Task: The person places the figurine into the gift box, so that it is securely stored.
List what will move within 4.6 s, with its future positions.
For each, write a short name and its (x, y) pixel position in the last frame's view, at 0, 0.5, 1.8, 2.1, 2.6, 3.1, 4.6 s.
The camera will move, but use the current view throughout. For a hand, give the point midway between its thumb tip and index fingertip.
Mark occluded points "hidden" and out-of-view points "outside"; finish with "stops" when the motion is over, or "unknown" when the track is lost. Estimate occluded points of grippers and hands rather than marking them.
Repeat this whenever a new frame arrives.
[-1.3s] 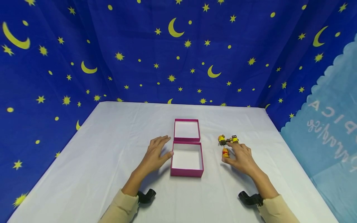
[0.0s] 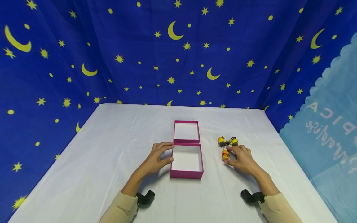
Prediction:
Winnie the Pooh figurine with red shirt: (225, 155) (225, 155) (220, 151) (216, 150) (207, 149) (195, 153) (178, 162)
right hand: (225, 155) (225, 155) (218, 152) (215, 150) (206, 150) (193, 154) (176, 163)

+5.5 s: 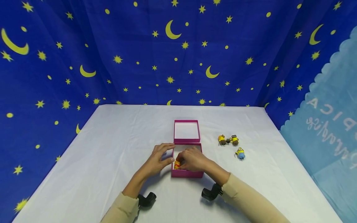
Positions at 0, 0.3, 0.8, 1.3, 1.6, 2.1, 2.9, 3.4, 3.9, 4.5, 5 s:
right hand: (176, 166) (176, 166) (177, 165) (180, 160) (187, 154) (202, 147) (224, 142) (233, 145) (236, 150) (238, 152) (240, 153)

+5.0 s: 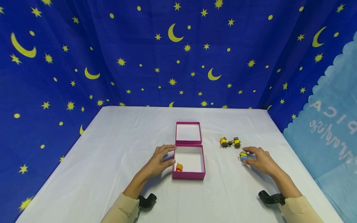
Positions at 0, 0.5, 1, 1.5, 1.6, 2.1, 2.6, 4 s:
minion figurine with blue overalls: (244, 156) (245, 157) (245, 156) (237, 152) (236, 152) (223, 150) (209, 152) (194, 160)
right hand: (242, 155) (244, 156) (244, 155) (237, 152) (235, 151) (223, 150) (209, 152) (192, 161)

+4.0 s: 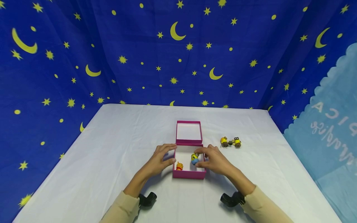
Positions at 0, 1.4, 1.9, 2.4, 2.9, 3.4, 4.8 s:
minion figurine with blue overalls: (195, 159) (194, 166) stops
right hand: (193, 160) (194, 168) (194, 168) (194, 168) (193, 168) (192, 168) (208, 142)

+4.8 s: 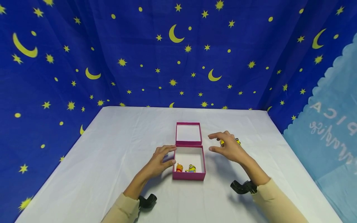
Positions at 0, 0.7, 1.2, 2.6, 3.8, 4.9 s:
minion figurine with brown outfit: (223, 142) (223, 142) (223, 142) (222, 143) (219, 142) (202, 146)
right hand: (207, 144) (220, 138) (223, 138) (222, 141) (218, 140) (202, 145)

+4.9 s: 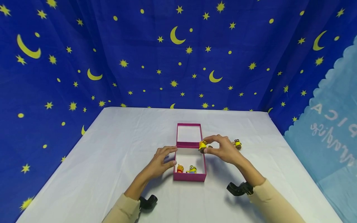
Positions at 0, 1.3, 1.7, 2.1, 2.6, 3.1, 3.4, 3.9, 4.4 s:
minion figurine with brown outfit: (202, 147) (185, 153) (184, 154) (182, 157) stops
right hand: (202, 146) (184, 152) (182, 154) (181, 157) stops

